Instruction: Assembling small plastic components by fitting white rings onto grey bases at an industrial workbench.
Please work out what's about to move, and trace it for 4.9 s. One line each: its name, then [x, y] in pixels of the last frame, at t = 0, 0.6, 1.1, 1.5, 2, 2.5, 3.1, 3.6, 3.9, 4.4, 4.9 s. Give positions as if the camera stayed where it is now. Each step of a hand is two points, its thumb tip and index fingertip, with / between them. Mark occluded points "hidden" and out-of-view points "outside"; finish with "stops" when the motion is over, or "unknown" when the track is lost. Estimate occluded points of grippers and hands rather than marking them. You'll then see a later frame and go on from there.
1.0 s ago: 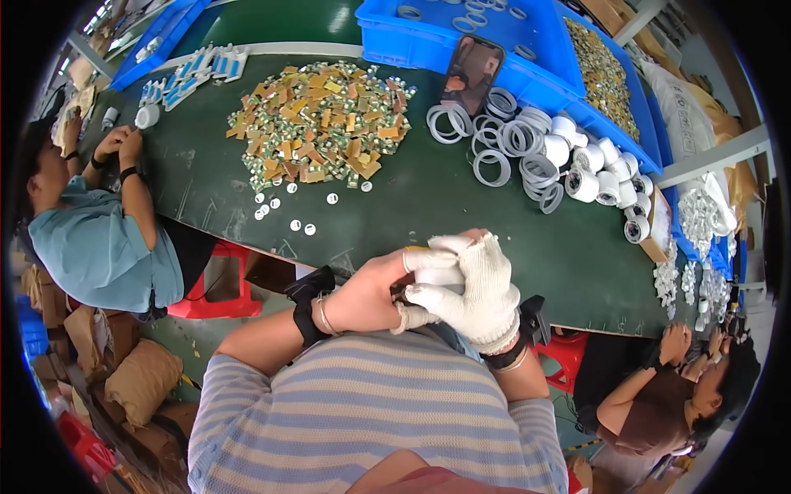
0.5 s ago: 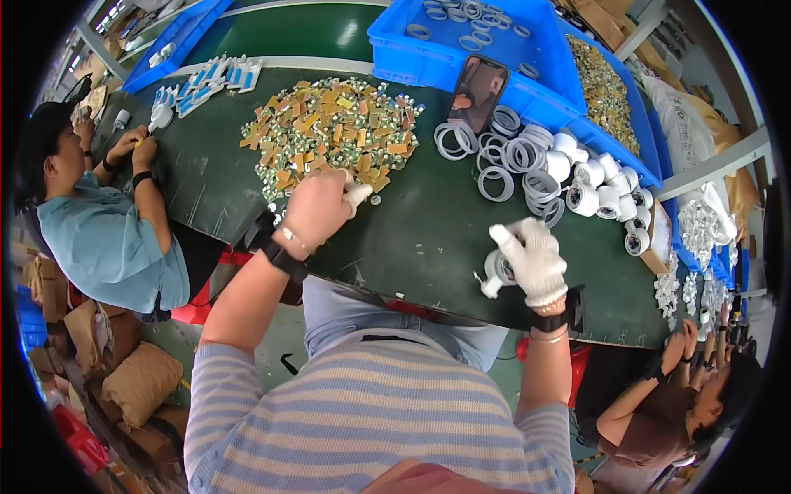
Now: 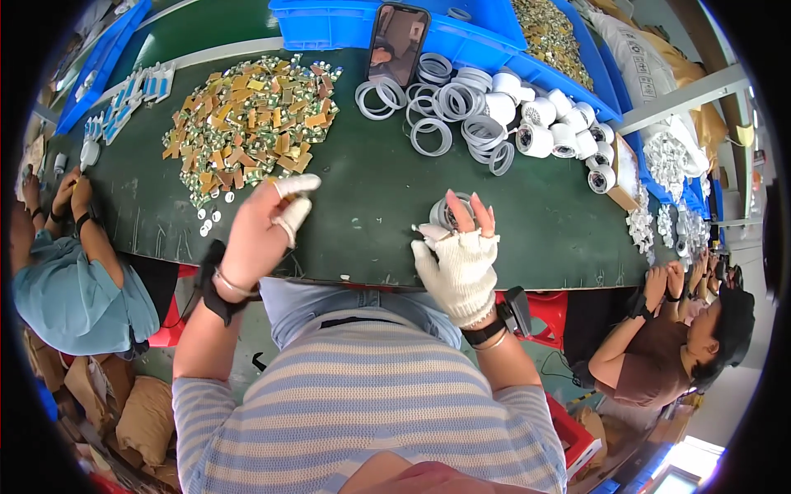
white cylindrical housing with grey rim: [449, 216] [396, 260] [392, 259] [380, 257] [290, 265] [107, 145] stops
white cylindrical housing: hidden hidden hidden hidden hidden [557, 163] [374, 265] [344, 257] [370, 287] [363, 256] [362, 225]
grey plastic ring: hidden hidden hidden hidden hidden hidden hidden [420, 231] [415, 274] [393, 239] [386, 255]
left hand: [301, 209]/[310, 181] [375, 278]/[377, 256] [373, 282]/[376, 260] [371, 286]/[373, 270] [258, 242]/[250, 224] [260, 219]/[238, 160] [377, 303]/[381, 222] [352, 293]/[351, 217] [360, 316]/[398, 272] [354, 278]/[375, 236] [356, 279]/[352, 184]
right hand: [425, 247]/[429, 229] [402, 267]/[404, 258] [400, 272]/[400, 265] [391, 282]/[395, 272] [416, 270]/[419, 238] [547, 159]/[581, 151] [419, 181]/[433, 153] [457, 236]/[433, 231] [436, 248]/[425, 232] [392, 284]/[394, 259] [409, 277]/[409, 263]

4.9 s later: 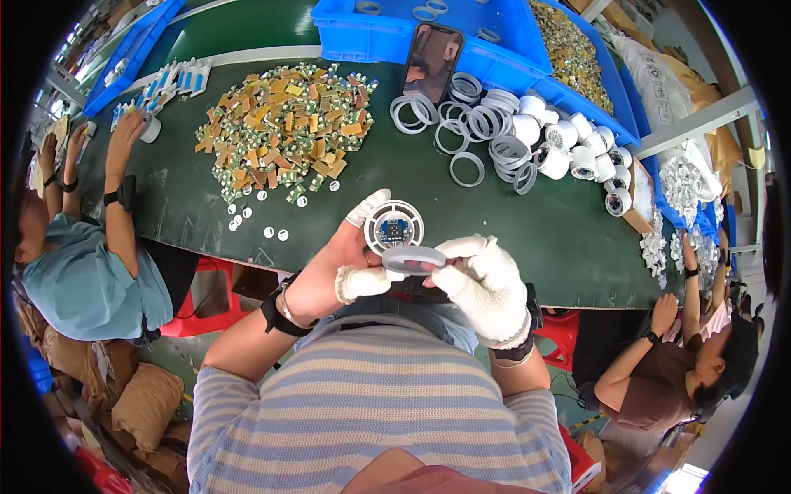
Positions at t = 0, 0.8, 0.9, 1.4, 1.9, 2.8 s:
white cylindrical housing: [393, 230] [400, 240] [401, 240] [412, 260] [436, 264] [438, 258]
grey plastic ring: [414, 259] [409, 265] [409, 265] [418, 274] [440, 279] [429, 266]
left hand: [385, 279]/[384, 191] [403, 303]/[388, 199] [403, 303]/[389, 201] [414, 313]/[416, 231] [394, 310]/[386, 225] [385, 260]/[393, 243]
right hand: [434, 281]/[435, 268] [430, 280]/[437, 254] [429, 279]/[436, 253] [416, 279]/[435, 222] [435, 251]/[440, 235] [450, 269]/[451, 261]

